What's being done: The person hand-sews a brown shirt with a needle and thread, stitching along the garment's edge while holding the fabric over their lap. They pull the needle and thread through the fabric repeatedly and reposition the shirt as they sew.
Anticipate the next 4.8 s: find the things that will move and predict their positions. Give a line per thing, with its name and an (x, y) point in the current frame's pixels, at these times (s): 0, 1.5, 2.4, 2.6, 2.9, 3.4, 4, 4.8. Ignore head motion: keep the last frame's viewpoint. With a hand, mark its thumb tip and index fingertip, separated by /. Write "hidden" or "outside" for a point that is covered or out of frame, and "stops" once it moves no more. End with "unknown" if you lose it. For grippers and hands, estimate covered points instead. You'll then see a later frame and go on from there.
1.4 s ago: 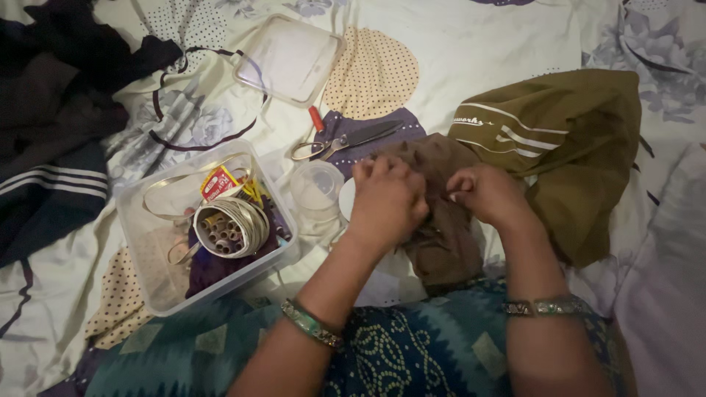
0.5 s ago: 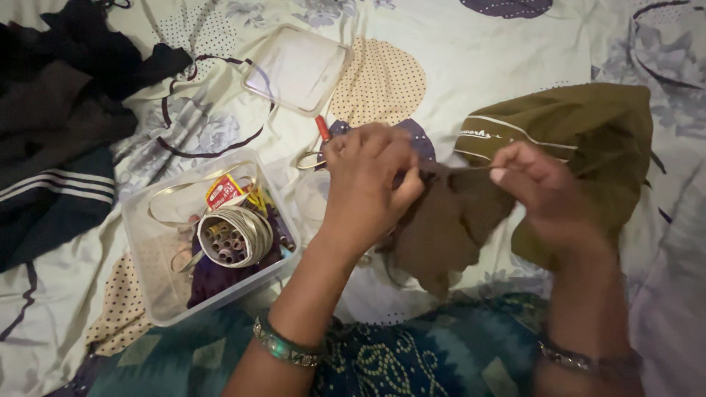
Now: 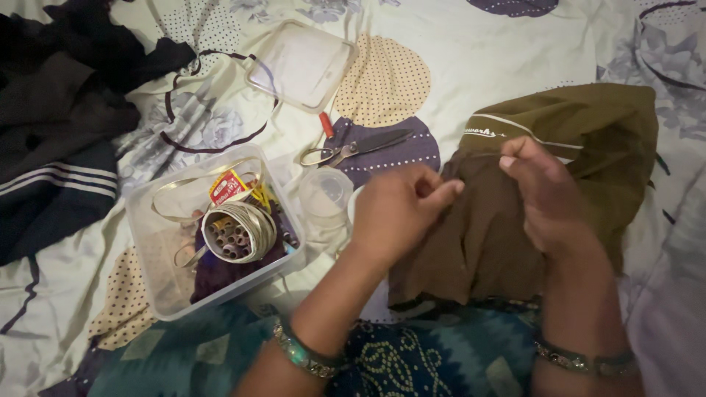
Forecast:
brown shirt: (472, 237) (455, 237) (455, 243) (457, 239) (448, 233) (440, 229) (453, 230) (447, 230)
left hand: (455, 190)/(435, 199) (439, 187)/(436, 178) (455, 183)/(457, 171) (448, 172)/(445, 160) (436, 161)/(438, 157) (428, 152)/(431, 154) (431, 150)/(430, 143) (426, 151)/(428, 151)
right hand: (505, 163)/(504, 163) (482, 179)/(505, 189) (475, 178)/(497, 169) (479, 176)/(499, 169) (474, 180)/(470, 179) (459, 185)/(468, 178) (488, 178)/(498, 174) (473, 171)/(456, 166)

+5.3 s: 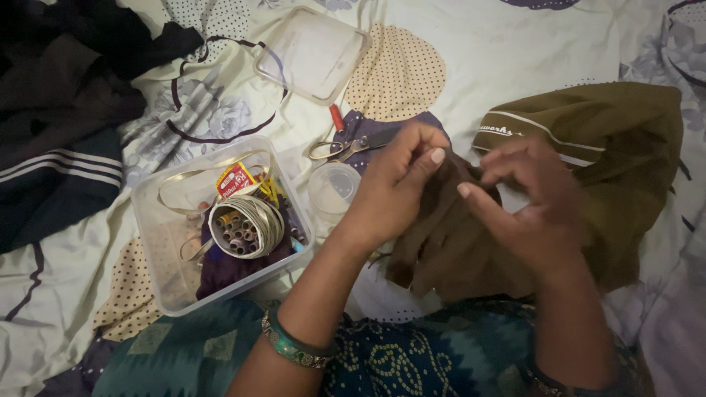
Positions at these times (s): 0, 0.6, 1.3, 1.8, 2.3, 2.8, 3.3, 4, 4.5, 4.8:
brown shirt: (455, 237) (455, 241) (464, 227) (470, 228) (464, 231) (472, 226) (485, 245) (478, 225) (498, 222) (475, 220)
left hand: (440, 153)/(439, 151) (447, 158)/(451, 151) (444, 175)/(446, 179) (459, 172)/(459, 170) (444, 143)/(443, 147) (437, 178)/(432, 169) (492, 210)/(491, 197) (467, 186)/(464, 167) (452, 165)/(461, 146) (443, 158)/(453, 155)
right hand: (465, 189)/(490, 177) (459, 192)/(458, 179) (512, 159)/(510, 163) (529, 161)/(528, 174) (479, 194)/(514, 194) (531, 173)/(532, 180) (507, 169)/(523, 153) (517, 163)/(507, 141) (589, 152)/(598, 148) (557, 158)/(561, 165)

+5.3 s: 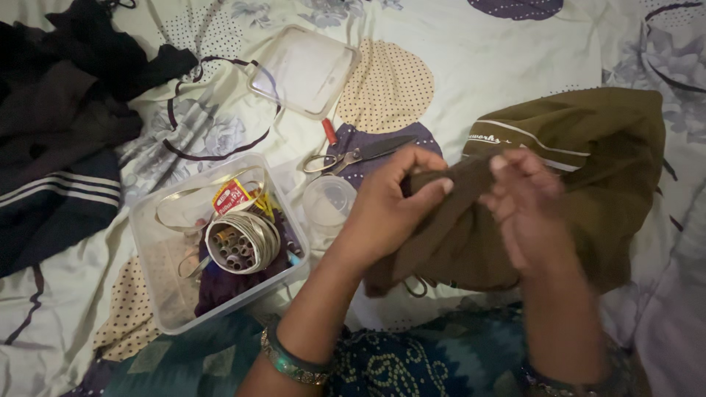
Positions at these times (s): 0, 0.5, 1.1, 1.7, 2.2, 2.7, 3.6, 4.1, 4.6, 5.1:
brown shirt: (458, 232) (499, 165) (485, 167) (483, 166) (481, 201) (448, 220) (460, 222) (470, 235) (469, 236) (506, 231)
left hand: (443, 187)/(437, 172) (469, 228)/(439, 215) (481, 200)/(465, 189) (477, 204)/(466, 197) (444, 189)/(435, 182) (423, 171)/(419, 163) (439, 171)/(450, 161) (458, 183)/(437, 194) (429, 182)/(427, 179) (368, 163)/(368, 158)
right hand: (497, 167)/(498, 163) (604, 149)/(594, 127) (553, 153)/(532, 127) (554, 150)/(536, 128) (532, 158)/(544, 147) (486, 209)/(504, 183) (509, 173)/(508, 178) (503, 186)/(534, 190) (500, 187)/(518, 183) (567, 177)/(596, 186)

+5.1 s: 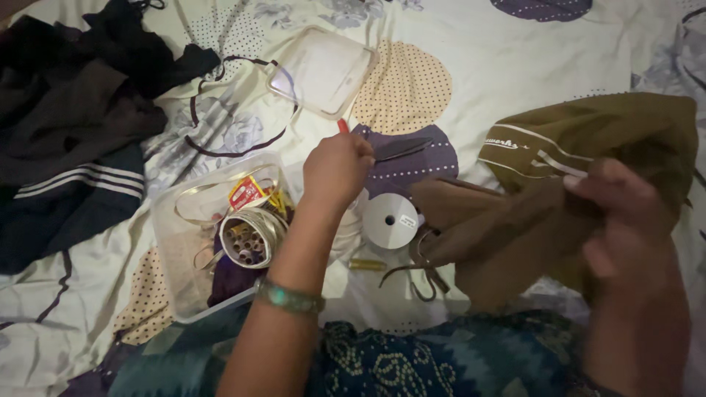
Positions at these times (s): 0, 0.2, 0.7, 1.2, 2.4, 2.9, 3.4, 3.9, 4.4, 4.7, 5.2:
brown shirt: (507, 234) (509, 233) (549, 217) (500, 225) (475, 262) (473, 264) (475, 267) (478, 271) (475, 270) (471, 278) (467, 269)
sewing needle with thread: hidden hidden hidden hidden (465, 194) (474, 192) (470, 198) (473, 215) (468, 212) (494, 204) (415, 165)
left hand: (369, 161)/(370, 156) (382, 160)/(370, 154) (371, 152)/(370, 152) (413, 146)/(412, 143) (445, 206)/(471, 176) (450, 200)/(472, 181) (449, 204)/(473, 183) (460, 220)/(478, 182) (446, 208)/(479, 187) (451, 216)/(483, 187) (428, 152)/(434, 153)
right hand: (572, 180)/(601, 190) (591, 180)/(611, 193) (663, 161)/(676, 182) (546, 161)/(567, 164) (526, 193)/(578, 232) (520, 190)/(573, 229) (512, 194)/(562, 225) (512, 197)/(562, 223) (513, 205)/(564, 219) (499, 207)/(550, 222) (495, 192)/(540, 223)

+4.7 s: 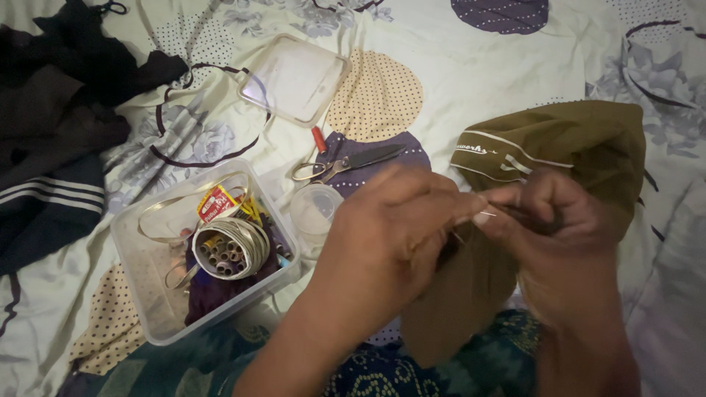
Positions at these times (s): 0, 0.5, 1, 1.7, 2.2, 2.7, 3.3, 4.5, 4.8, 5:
brown shirt: (463, 287) (456, 277) (460, 261) (459, 274) (451, 266) (461, 256) (464, 264) (463, 266) (467, 264) (467, 259)
sewing needle with thread: (485, 214) (407, 176) (332, 139) (463, 204) (445, 194) (459, 192) (458, 197) (466, 202) stops
left hand: (443, 226)/(475, 197) (420, 163)/(425, 163) (308, 127)/(309, 118) (454, 197)/(448, 189) (433, 185)/(430, 180) (444, 189)/(439, 181) (452, 196)/(465, 173) (464, 205)/(461, 192) (454, 207)/(453, 205) (453, 201)/(450, 199)
right hand: (486, 215)/(536, 228) (482, 199)/(526, 229) (507, 188)/(554, 214) (485, 201)/(534, 222) (495, 209)/(489, 198) (525, 181)/(513, 185) (507, 182)/(500, 173) (497, 199)/(489, 190) (514, 189)/(498, 184) (514, 184)/(500, 183)

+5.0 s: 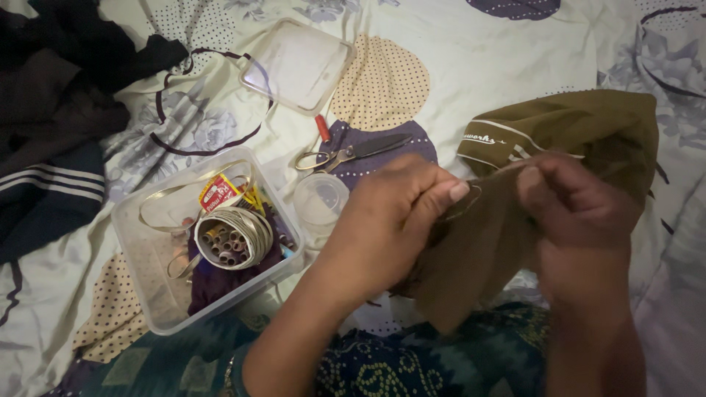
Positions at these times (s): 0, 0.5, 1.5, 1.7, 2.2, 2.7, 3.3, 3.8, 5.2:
brown shirt: (472, 251) (472, 249) (480, 251) (479, 256) (484, 252) (487, 256) (476, 269) (458, 264) (444, 248)
sewing needle with thread: (472, 191) (481, 188) (491, 185) (493, 189) (499, 189) (504, 191) (490, 185) (487, 187) (338, 121)
left hand: (459, 192)/(455, 190) (446, 193)/(464, 156) (466, 197)/(480, 175) (472, 197)/(481, 175) (461, 202)/(485, 182) (464, 212)/(490, 188) (474, 191)/(480, 168) (460, 192)/(452, 159) (305, 107)/(317, 103)
right hand: (521, 175)/(506, 174) (537, 162)/(518, 161) (545, 159)/(522, 158) (543, 162)/(520, 160) (541, 160)/(528, 156) (535, 167)/(527, 158) (530, 174)/(518, 170) (527, 165)/(515, 161) (525, 159)/(516, 160)

